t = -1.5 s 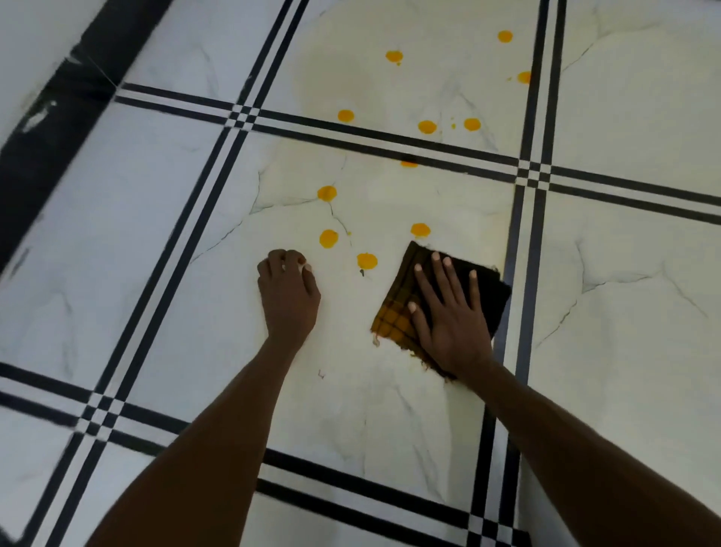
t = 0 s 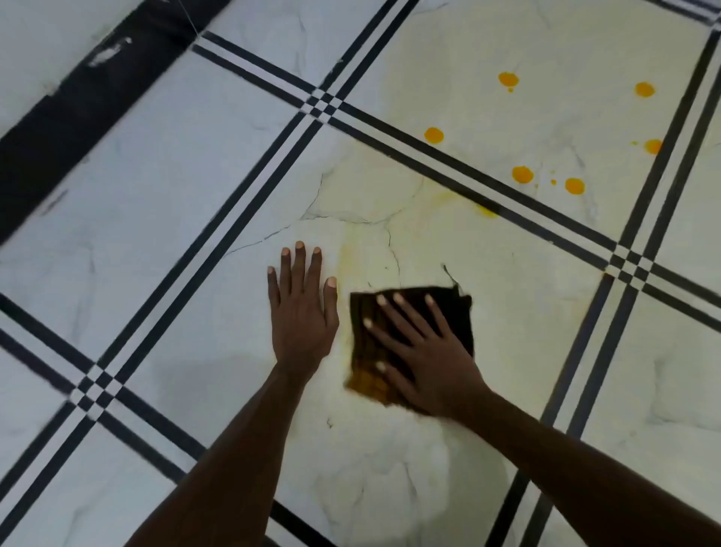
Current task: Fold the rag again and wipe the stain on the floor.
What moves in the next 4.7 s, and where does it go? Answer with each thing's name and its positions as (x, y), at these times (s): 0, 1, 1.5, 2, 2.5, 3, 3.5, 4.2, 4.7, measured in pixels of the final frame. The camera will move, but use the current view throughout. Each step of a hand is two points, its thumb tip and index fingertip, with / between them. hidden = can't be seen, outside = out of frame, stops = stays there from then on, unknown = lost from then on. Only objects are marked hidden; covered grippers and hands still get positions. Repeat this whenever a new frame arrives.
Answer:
black and orange plaid rag: (409, 344) (383, 227) (472, 242) (471, 362) (439, 412) (429, 351) (552, 236) (420, 188) (445, 222)
left hand: (326, 280)/(311, 250) (320, 281)/(308, 248) (328, 283)/(314, 251) (329, 284)/(318, 254) (329, 289)/(317, 255) (358, 280)/(335, 247) (388, 237)/(383, 203) (387, 227)/(371, 199) (393, 229)/(374, 199)
right hand: (382, 360)/(374, 314) (353, 227)/(360, 193) (440, 231)/(452, 198) (442, 366)/(439, 321) (416, 425)/(410, 376) (399, 358)/(403, 313) (526, 218)/(546, 193) (394, 194)/(394, 163) (413, 223)/(416, 190)

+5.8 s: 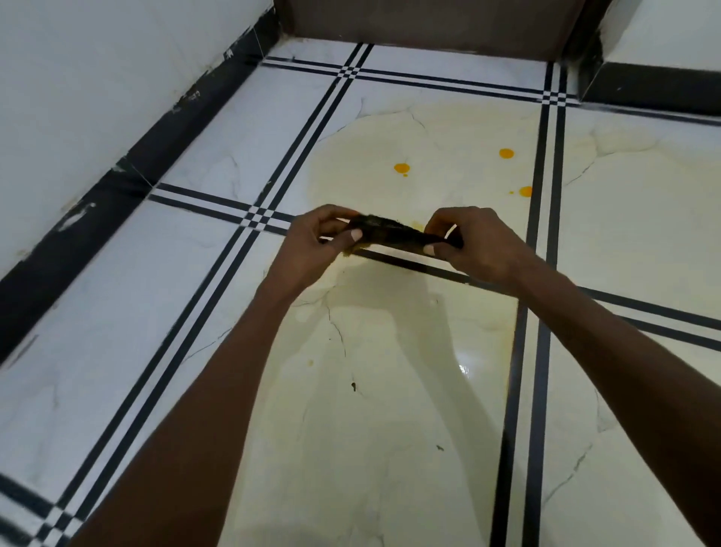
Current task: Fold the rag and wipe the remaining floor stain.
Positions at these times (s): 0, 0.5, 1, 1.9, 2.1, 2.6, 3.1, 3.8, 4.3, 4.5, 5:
black and orange plaid rag: (400, 235) (399, 314) (379, 232) (371, 343) (413, 256) (409, 300) (435, 322) (477, 249) (456, 296) (451, 243) (545, 234)
left hand: (358, 235)/(359, 221) (285, 298)/(280, 283) (286, 295)/(272, 271) (277, 287)/(264, 270) (282, 289)/(267, 269) (280, 291)/(268, 269) (288, 292)/(274, 270) (355, 278)/(336, 251) (350, 272)/(336, 249) (350, 273)/(336, 249) (389, 228)/(379, 208)
right hand: (429, 247)/(427, 239) (380, 308)/(388, 292) (356, 231)/(365, 210) (355, 362)/(336, 330) (388, 258)/(385, 231) (387, 309)/(378, 277) (413, 326)/(408, 292) (451, 239)/(460, 218) (438, 302)/(428, 271) (425, 242)/(429, 221) (527, 229)/(536, 209)

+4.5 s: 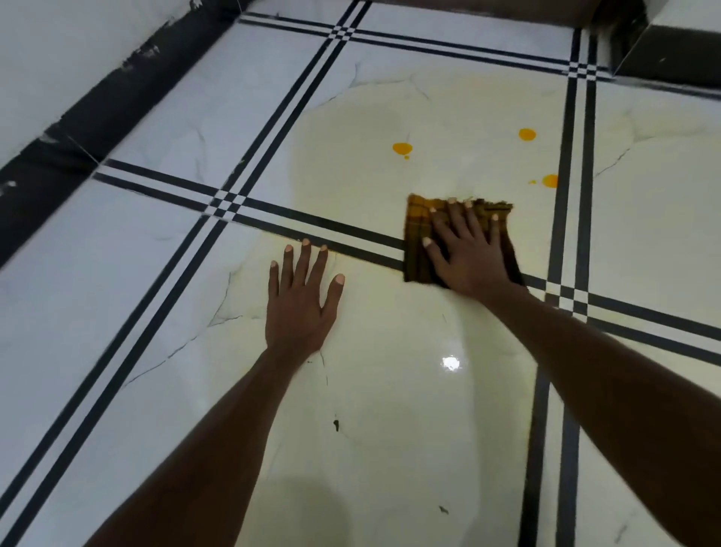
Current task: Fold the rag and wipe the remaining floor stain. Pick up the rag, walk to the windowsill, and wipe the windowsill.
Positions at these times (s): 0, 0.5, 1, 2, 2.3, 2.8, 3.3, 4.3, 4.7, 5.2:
black and orange plaid rag: (460, 242) (575, 235) (528, 200) (447, 139) (451, 231) (414, 225) (409, 193) (441, 235) (457, 241) (464, 106)
left hand: (336, 279)/(319, 248) (385, 224)/(374, 198) (381, 205)/(367, 180) (388, 195)/(361, 176) (384, 189)/(354, 171) (383, 188)/(356, 168) (382, 188)/(364, 171) (384, 191)/(375, 185) (431, 218)/(418, 218) (482, 51)/(445, 59)
right hand: (429, 241)/(434, 215) (555, 228)/(564, 203) (512, 199)/(506, 174) (421, 134)/(429, 120) (437, 244)/(415, 217) (386, 237)/(372, 212) (382, 200)/(376, 182) (416, 231)/(418, 207) (481, 194)/(469, 181) (506, 109)/(492, 120)

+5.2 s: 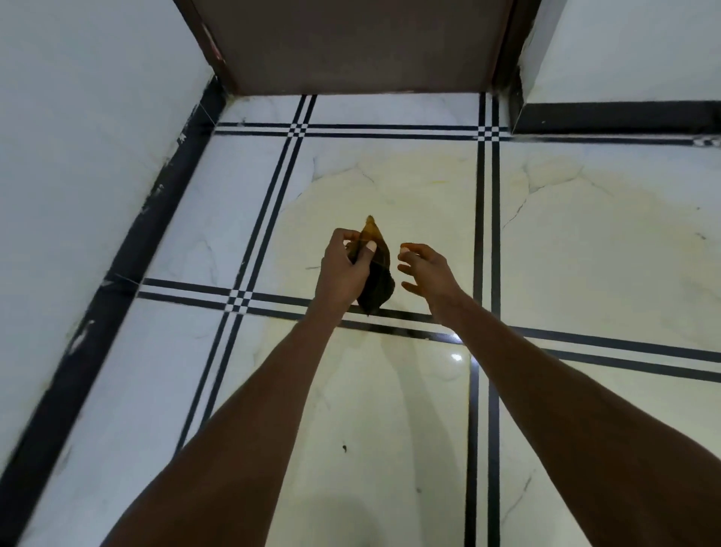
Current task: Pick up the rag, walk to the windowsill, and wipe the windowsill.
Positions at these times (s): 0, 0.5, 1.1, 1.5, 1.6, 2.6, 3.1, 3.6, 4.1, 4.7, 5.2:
black and orange plaid rag: (374, 266) outside hidden hidden hidden hidden hidden hidden hidden hidden hidden
right hand: (402, 253)/(400, 249) outside/(391, 55) unknown

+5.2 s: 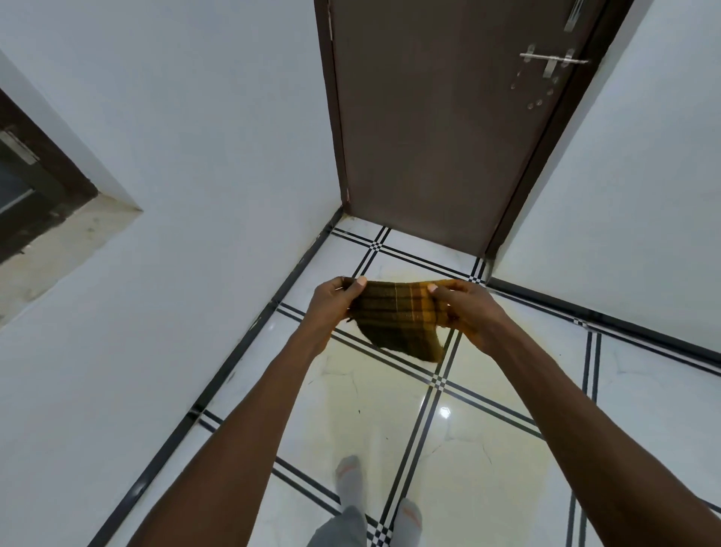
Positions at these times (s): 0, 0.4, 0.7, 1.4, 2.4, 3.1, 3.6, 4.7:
black and orange plaid rag: (398, 316) (395, 303) (401, 298) (402, 298) (393, 312) (235, 475) outside hidden
left hand: (362, 281)/(363, 288) (374, 271)/(365, 258) (375, 289)/(372, 267) (367, 253)/(367, 264) (359, 307)/(357, 299) (107, 482)/(147, 470) unknown
right hand: (430, 288)/(428, 288) (424, 288)/(427, 270) (434, 287)/(432, 273) (433, 266)/(431, 272) (423, 301)/(422, 296) (226, 445)/(218, 442) outside unknown

